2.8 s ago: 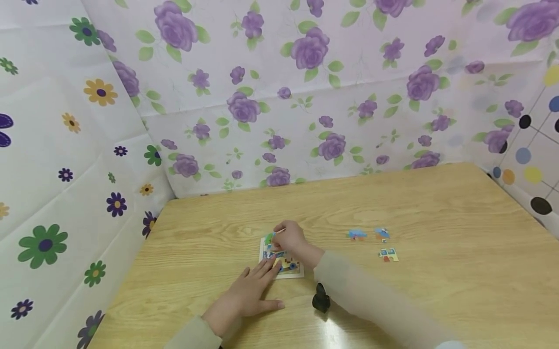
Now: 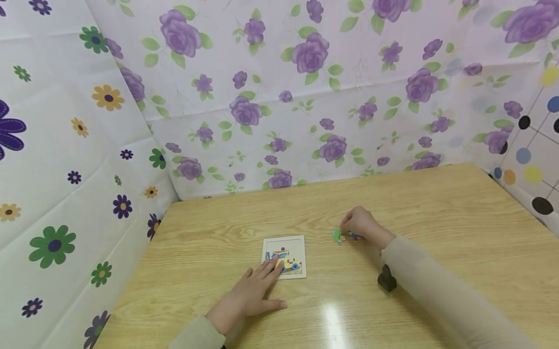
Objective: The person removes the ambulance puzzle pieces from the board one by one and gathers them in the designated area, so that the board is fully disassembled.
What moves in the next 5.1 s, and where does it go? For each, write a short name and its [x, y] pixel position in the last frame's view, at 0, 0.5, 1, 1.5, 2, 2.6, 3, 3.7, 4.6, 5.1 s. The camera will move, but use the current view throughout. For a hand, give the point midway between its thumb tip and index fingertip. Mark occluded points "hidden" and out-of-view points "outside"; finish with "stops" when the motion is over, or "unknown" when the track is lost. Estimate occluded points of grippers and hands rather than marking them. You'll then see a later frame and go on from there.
yellow puzzle piece with window and red siren: [283, 256] [283, 256] [283, 256] [283, 256] [282, 255] [282, 257] [282, 256] [290, 250] [329, 242] [350, 244]
right hand: [337, 227] [331, 227] [304, 236] [287, 242] [280, 246] [279, 244] [278, 243] [285, 236] [323, 228] [343, 230]

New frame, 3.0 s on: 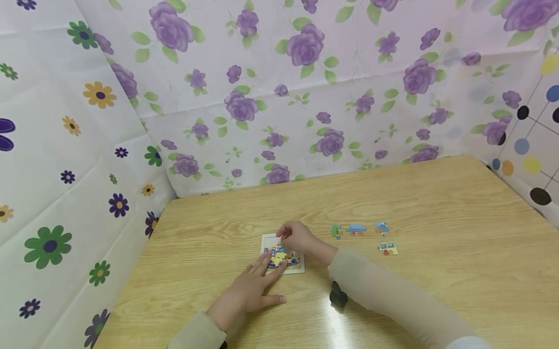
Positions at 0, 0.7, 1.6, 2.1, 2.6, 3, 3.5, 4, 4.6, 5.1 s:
yellow puzzle piece with window and red siren: [280, 252] [288, 246] [326, 238] [348, 240] [362, 248] stops
right hand: [276, 239] [283, 232] [321, 223] [341, 225] [353, 234] [354, 237] [352, 232] [332, 227] [295, 233] [275, 241]

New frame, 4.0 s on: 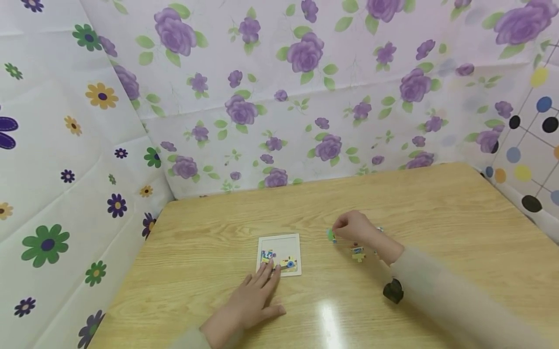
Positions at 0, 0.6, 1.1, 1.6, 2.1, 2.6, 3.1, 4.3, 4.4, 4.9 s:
puzzle piece with blue cartoon eyes: [267, 255] [267, 255] [267, 255] [267, 254] [268, 254] [267, 254] [268, 252] [316, 243] [321, 242] [334, 248]
right hand: [329, 231] [293, 235] [272, 244] [268, 248] [266, 246] [266, 245] [268, 243] [315, 233] [318, 233] [331, 239]

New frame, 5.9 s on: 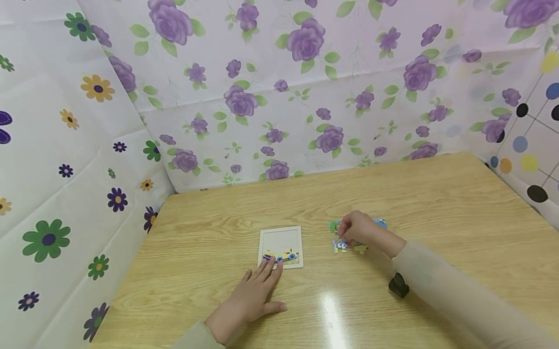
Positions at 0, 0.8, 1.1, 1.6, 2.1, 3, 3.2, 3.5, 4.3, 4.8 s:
yellow corner puzzle piece with blue wheel: [293, 256] [293, 256] [293, 256] [293, 256] [292, 257] [292, 257] [292, 256] [298, 256] [335, 250] [363, 253]
right hand: [338, 237] [318, 236] [299, 242] [288, 249] [285, 246] [286, 248] [287, 248] [291, 247] [329, 241] [356, 244]

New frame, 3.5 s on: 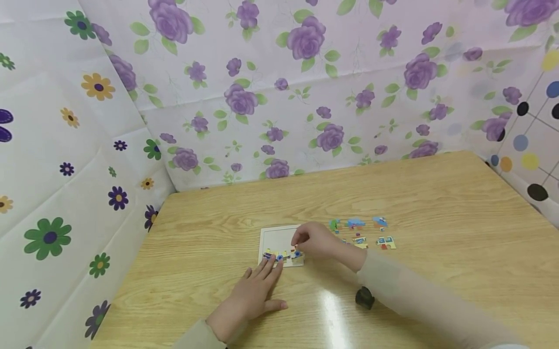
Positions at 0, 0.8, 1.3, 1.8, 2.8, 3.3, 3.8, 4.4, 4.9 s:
yellow corner puzzle piece with blue wheel: [298, 254] [336, 248] [363, 251] [385, 258] [396, 267] stops
right hand: [291, 246] [329, 240] [356, 242] [377, 249] [386, 257] [383, 253] [348, 246] [305, 243] [284, 247]

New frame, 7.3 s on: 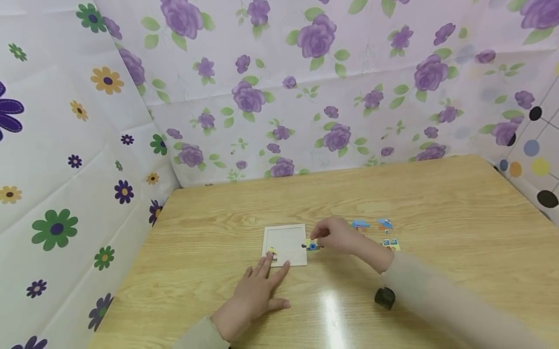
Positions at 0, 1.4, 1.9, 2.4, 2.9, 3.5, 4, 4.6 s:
yellow edge puzzle piece with wheel and side tabs: [313, 246] [376, 263] [375, 270] [372, 272] [372, 272] [372, 272] hidden hidden
right hand: [311, 239] [373, 254] [373, 262] [370, 260] [351, 248] [309, 242] [285, 242] [275, 242]

